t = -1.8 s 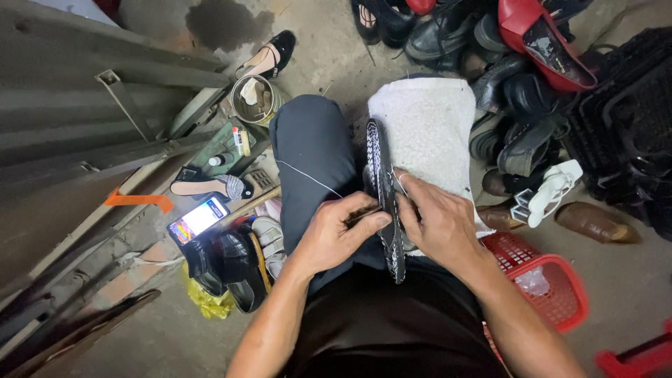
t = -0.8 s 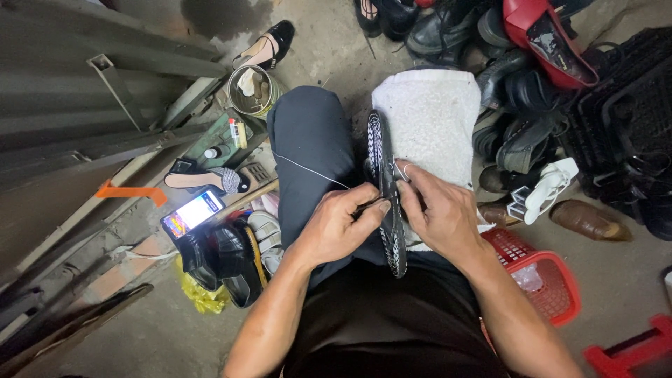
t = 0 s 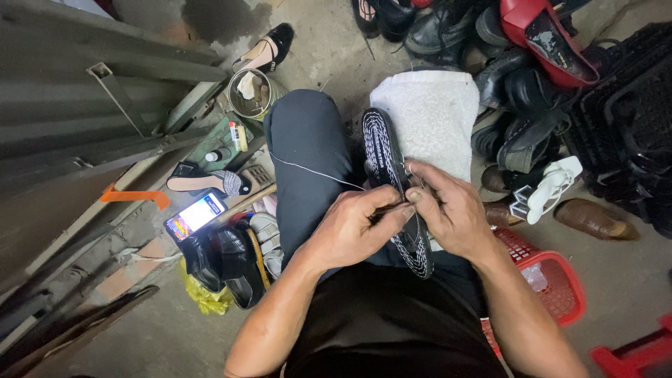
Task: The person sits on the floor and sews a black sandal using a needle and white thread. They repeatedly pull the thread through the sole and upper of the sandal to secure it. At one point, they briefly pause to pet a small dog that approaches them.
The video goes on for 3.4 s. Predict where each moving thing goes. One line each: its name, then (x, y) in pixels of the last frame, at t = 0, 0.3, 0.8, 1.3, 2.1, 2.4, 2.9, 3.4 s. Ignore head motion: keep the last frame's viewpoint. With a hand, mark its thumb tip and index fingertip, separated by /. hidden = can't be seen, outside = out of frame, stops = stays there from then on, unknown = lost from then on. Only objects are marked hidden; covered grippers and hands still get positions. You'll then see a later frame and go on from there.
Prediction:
sewing needle (awl): (395, 207) (400, 211) (399, 213) (381, 200) (346, 137) (381, 156) stops
white thread: (320, 174) (321, 174) (322, 174) (329, 171) (346, 148) (334, 141) stops
left hand: (407, 209)/(393, 219) (412, 219)/(395, 224) (417, 221)/(404, 221) (398, 204)/(394, 205) (337, 176)/(347, 153) (362, 186)/(375, 161) (356, 182)/(373, 165) (357, 182)/(375, 165)
right hand: (411, 187)/(402, 165) (412, 188)/(407, 170) (408, 183)/(400, 170) (409, 178)/(398, 166) (420, 175)/(401, 167) (426, 177)/(406, 171) (429, 173)/(407, 164) (432, 173)/(408, 163)

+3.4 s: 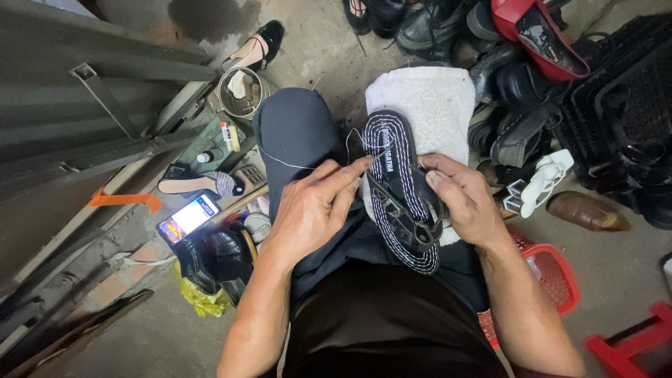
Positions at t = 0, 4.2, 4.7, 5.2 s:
black sandal with white stitching: (402, 192) hidden hidden (397, 158)

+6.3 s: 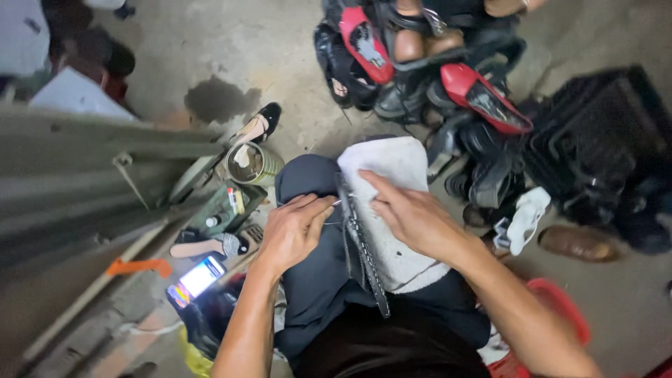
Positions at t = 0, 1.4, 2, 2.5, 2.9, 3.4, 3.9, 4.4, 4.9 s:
black sandal with white stitching: (362, 247) (366, 248) (365, 253) (378, 254) (371, 245) (366, 248) (365, 257) (372, 256) (378, 255)
sewing needle (awl): (337, 203) hidden (339, 208) (313, 215) (307, 213) (321, 217) (336, 221) (343, 222) (354, 200)
white thread: (334, 223) hidden (341, 223) (335, 209) (329, 203) (325, 198) (298, 218) (339, 220) (291, 216)
left hand: (327, 208)/(340, 204) (329, 209)/(340, 207) (332, 212)/(343, 211) (332, 218)/(300, 235) (310, 216)/(298, 236) (330, 214)/(324, 200) (337, 227)/(327, 248) (338, 228)/(329, 236) (360, 207)/(359, 200)
right hand: (377, 207)/(360, 169) (370, 228)/(370, 231) (369, 211)/(354, 198) (379, 203)/(350, 170) (404, 230)/(384, 228) (354, 224)/(360, 184) (345, 212)/(360, 203) (359, 200)/(375, 201) (376, 200)/(378, 192)

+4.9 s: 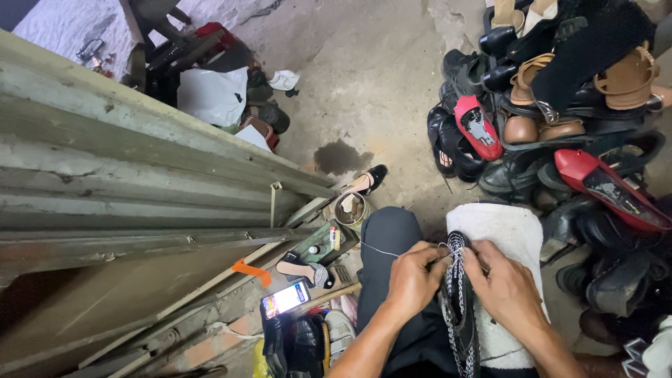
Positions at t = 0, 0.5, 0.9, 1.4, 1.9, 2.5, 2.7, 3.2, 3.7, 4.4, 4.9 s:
black sandal with white stitching: (459, 310) (452, 308) (448, 302) (449, 302) (455, 304) (453, 302) (449, 298) (490, 302) (496, 308) (448, 296) (448, 289)
sewing needle (awl): (443, 252) (437, 254) (432, 256) (426, 259) hidden hidden hidden (464, 266) (473, 269) hidden hidden
white thread: (383, 252) (387, 263) (399, 261) (377, 258) (474, 278) (399, 260) (399, 260) (399, 260) (399, 260) (399, 260) (426, 263)
left hand: (448, 260)/(448, 254) (323, 269)/(322, 290) (331, 269)/(330, 259) (420, 267)/(430, 257) (424, 272)/(432, 276) (423, 282)/(438, 265) (417, 276)/(427, 260) (436, 289)/(452, 273) (439, 291)/(462, 274) (405, 273)/(427, 266) (416, 264)/(437, 261)
right hand: (465, 256)/(468, 251) (449, 262)/(457, 262) (496, 261)/(501, 238) (495, 269)/(483, 285) (497, 294)/(501, 310) (436, 304)/(448, 255) (432, 300)/(445, 249) (508, 299)/(459, 280) (516, 314)/(474, 291) (426, 296)/(439, 275) (430, 287)/(442, 271)

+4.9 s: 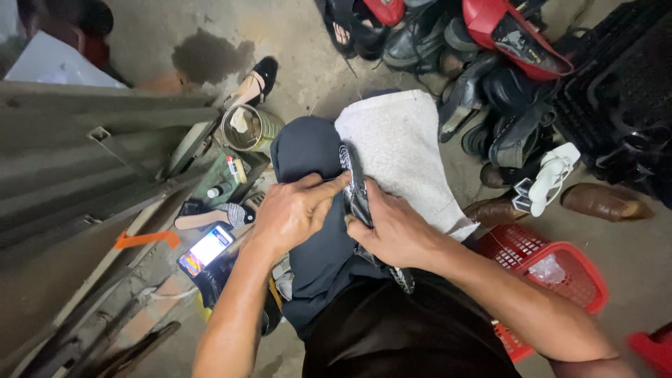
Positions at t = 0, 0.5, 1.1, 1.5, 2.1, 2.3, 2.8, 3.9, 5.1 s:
black sandal with white stitching: (366, 213) (367, 241) (376, 242) (373, 239) (373, 232) (373, 232) (368, 233) (388, 227) (384, 230)
sewing needle (awl): hidden (334, 192) hidden hidden (287, 217) (304, 204) (336, 191) (362, 185) hidden
white thread: (338, 190) (372, 187) (368, 186) (365, 184) (318, 193) (323, 188) (327, 174) (307, 190) (309, 202)
left hand: (326, 196)/(349, 185) (325, 202)/(337, 194) (348, 197)/(350, 201) (342, 198)/(344, 198) (301, 221)/(276, 240) (314, 206)/(308, 228) (332, 202)/(334, 189) (352, 195)/(355, 187) (185, 249)/(186, 255)
right hand: (347, 219)/(358, 190) (413, 159)/(415, 157) (378, 189)/(371, 182) (384, 199)/(366, 169) (385, 216)/(391, 210) (421, 209)/(415, 213) (355, 244)/(368, 179) (396, 240)/(395, 245) (505, 172)/(512, 169)

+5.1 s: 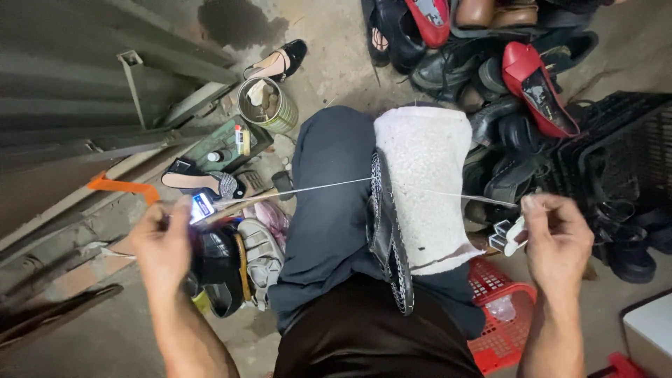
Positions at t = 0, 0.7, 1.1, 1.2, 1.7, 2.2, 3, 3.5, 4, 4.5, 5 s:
black sandal with white stitching: (391, 231) (388, 229) (387, 230) (392, 234) (423, 219) (455, 208) (481, 197) (433, 222) (378, 236) (361, 250) (361, 249)
sewing needle (awl): hidden (370, 197) (371, 198) (377, 202) (358, 162) (412, 182) (419, 172) (405, 179) (393, 186) (381, 193) hidden
white thread: (331, 185) (305, 179) (406, 200) (407, 213) (366, 173) (353, 171) (353, 171) (353, 171) (353, 171) (353, 171) (401, 208)
left hand: (189, 199)/(186, 206) (353, 199)/(350, 207) (354, 199)/(356, 208) (354, 204)/(366, 193) (339, 199)/(347, 172) (386, 210)/(400, 195) (388, 200)/(408, 188) (381, 180)/(409, 173) (371, 191)/(378, 182) (355, 196)/(359, 199) (353, 193)/(354, 204)
right hand: (519, 203)/(526, 202) (408, 202)/(406, 210) (444, 205)/(437, 222) (432, 228)/(425, 241) (456, 263)/(457, 219) (528, 233)/(512, 197) (492, 240)/(497, 203) (429, 227)/(443, 202) (418, 247)/(419, 204) (461, 198)/(471, 183) (413, 237)/(402, 235)

